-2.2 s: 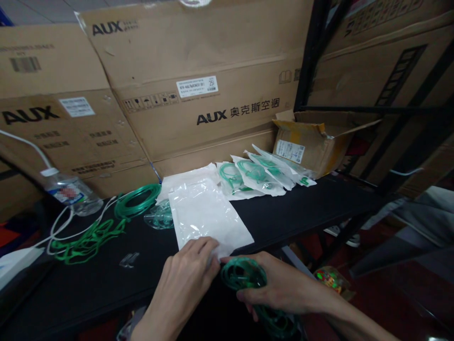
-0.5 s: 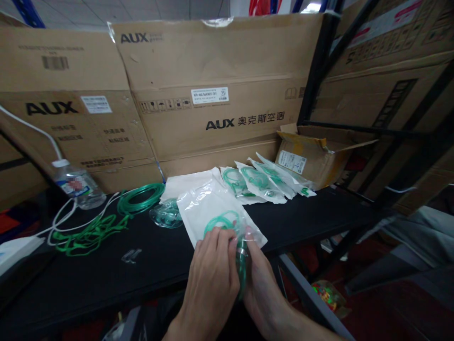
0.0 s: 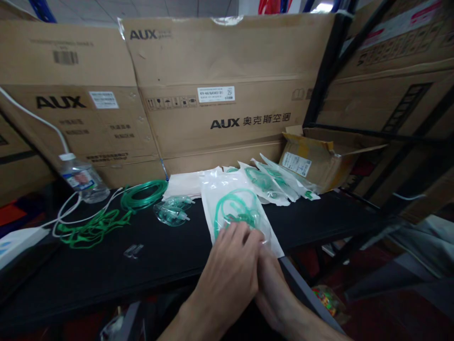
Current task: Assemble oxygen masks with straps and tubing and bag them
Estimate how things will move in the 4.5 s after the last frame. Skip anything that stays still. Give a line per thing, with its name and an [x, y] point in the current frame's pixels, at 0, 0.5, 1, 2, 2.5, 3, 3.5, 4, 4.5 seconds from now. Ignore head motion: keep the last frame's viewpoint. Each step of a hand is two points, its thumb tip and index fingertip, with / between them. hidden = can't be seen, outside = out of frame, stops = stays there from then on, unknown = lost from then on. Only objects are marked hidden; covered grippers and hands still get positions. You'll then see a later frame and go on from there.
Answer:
white and clear plastic pouch: [236, 210] [234, 230] [219, 214] [292, 157] [282, 167] stops
assembled oxygen mask with coiled green tubing: [238, 216] [232, 220] [217, 204] [291, 158] hidden hidden hidden hidden hidden
clear green oxygen mask: [174, 211] [174, 211] [174, 211] [174, 211] [174, 211] [174, 211] [174, 211] [174, 213] [202, 211]
left hand: [251, 247]/[261, 246] [213, 217]/[212, 212] [209, 203]/[209, 196] [243, 192]/[246, 194] [218, 242]/[224, 247] [164, 242]/[167, 233] [135, 249]/[138, 231] [162, 219]/[167, 204] [143, 225]/[147, 212]
right hand: [248, 234]/[243, 230] [244, 207]/[227, 207] [254, 228]/[244, 215] [304, 161]/[297, 155] [295, 162]/[292, 155] [287, 168]/[282, 165] [184, 219]/[182, 206] [183, 217]/[173, 210] [203, 214]/[200, 211]

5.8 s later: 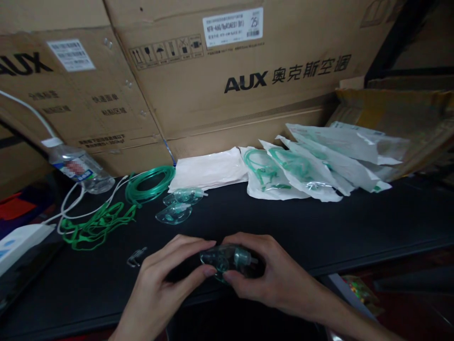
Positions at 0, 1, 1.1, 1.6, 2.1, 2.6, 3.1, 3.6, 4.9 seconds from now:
clear green oxygen mask: [227, 260] [232, 274] [232, 274] [232, 274] [227, 263] [231, 256] [231, 255] [229, 253] [225, 240]
small metal nose clip: [204, 258] [206, 281] [205, 281] [207, 280] [206, 267] [214, 264] [210, 254] [212, 249] [218, 243]
left hand: [211, 267]/[214, 248] [218, 287]/[228, 260] [218, 287]/[229, 261] [213, 286]/[226, 262] [211, 274]/[209, 259] [208, 267]/[210, 264] [210, 256]/[204, 240] [209, 255]/[212, 242] [216, 253]/[213, 251]
right hand: [227, 280]/[220, 268] [228, 296]/[222, 277] [228, 297]/[220, 278] [228, 300]/[219, 283] [226, 285]/[215, 266] [223, 267]/[217, 246] [226, 272]/[221, 254] [227, 270]/[215, 257] [229, 247]/[214, 240]

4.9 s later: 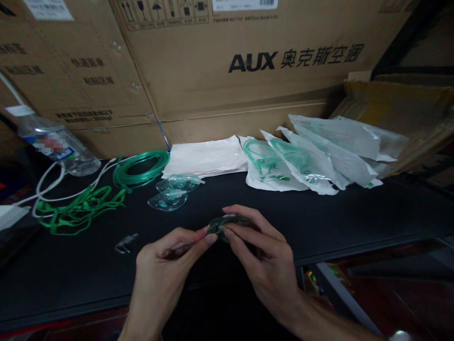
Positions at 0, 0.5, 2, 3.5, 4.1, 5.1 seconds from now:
clear green oxygen mask: [226, 227] [226, 233] [223, 223] [248, 211] [302, 228] [274, 235]
green elastic strap: hidden hidden hidden [48, 16] [222, 229] [219, 234]
small metal nose clip: [217, 230] [220, 236] [222, 240] hidden hidden hidden
left hand: [214, 240]/[211, 238] [211, 240]/[207, 232] [235, 254]/[236, 241] outside [214, 223]/[198, 202] [217, 240]/[215, 239]
right hand: [228, 234]/[214, 226] [228, 233]/[219, 238] [229, 225]/[217, 219] [260, 200]/[237, 205] [310, 212]/[288, 217] [278, 212]/[253, 232]

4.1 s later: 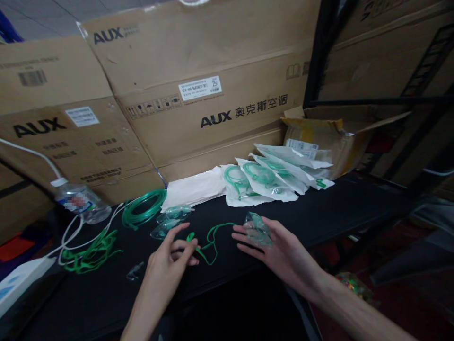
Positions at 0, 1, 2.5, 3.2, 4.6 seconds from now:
clear green oxygen mask: [257, 230] [233, 238] [224, 255] [235, 236] [237, 236]
green elastic strap: [208, 244] [206, 249] [216, 219] [206, 244] [209, 238]
left hand: [199, 240]/[190, 226] [203, 253]/[204, 254] [216, 224]/[220, 219] [214, 234]/[218, 229] [223, 242]/[229, 244]
right hand: [261, 218]/[246, 224] [230, 221]/[222, 239] [221, 244]/[215, 252] [234, 236]/[227, 225] [231, 240]/[229, 230]

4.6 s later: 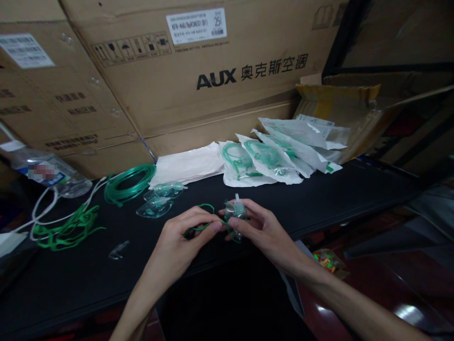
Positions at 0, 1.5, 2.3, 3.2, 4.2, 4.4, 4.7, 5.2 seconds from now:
clear green oxygen mask: [236, 220] [231, 224] [223, 221] [238, 215] [238, 217] [236, 219] [238, 219] [237, 228]
green elastic strap: [203, 220] [200, 221] [204, 220] [207, 229] [222, 271] [228, 273] [226, 274] [222, 280]
left hand: [219, 225]/[225, 227] [228, 234]/[230, 217] [220, 229]/[221, 215] [207, 201]/[215, 193] [215, 217]/[218, 220] [214, 218]/[218, 223] [212, 219]/[216, 224] [216, 222]/[221, 225]
right hand: [228, 223]/[226, 212] [230, 225]/[224, 224] [243, 210]/[233, 199] [235, 219]/[229, 205] [240, 219]/[227, 210] [237, 224]/[226, 213] [236, 224]/[225, 213] [235, 245]/[225, 220]

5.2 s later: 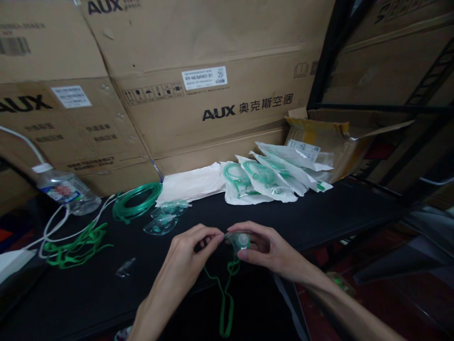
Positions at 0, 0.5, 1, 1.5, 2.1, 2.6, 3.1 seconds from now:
clear green oxygen mask: [239, 243] [236, 254] [238, 251] [231, 252] [219, 244] [226, 247] [248, 223]
green elastic strap: [226, 294] [219, 296] [221, 291] [221, 291] [206, 271] [201, 300] [208, 235]
left hand: [220, 238]/[224, 241] [226, 240]/[232, 237] [232, 245]/[233, 243] [236, 257]/[234, 239] [219, 247]/[217, 237] [222, 234]/[224, 229] [180, 234]/[183, 227]
right hand: [237, 258]/[228, 236] [238, 280]/[235, 239] [238, 247]/[233, 238] [234, 246]/[231, 248] [250, 230]/[249, 237] [233, 261]/[219, 242] [244, 237]/[245, 213]

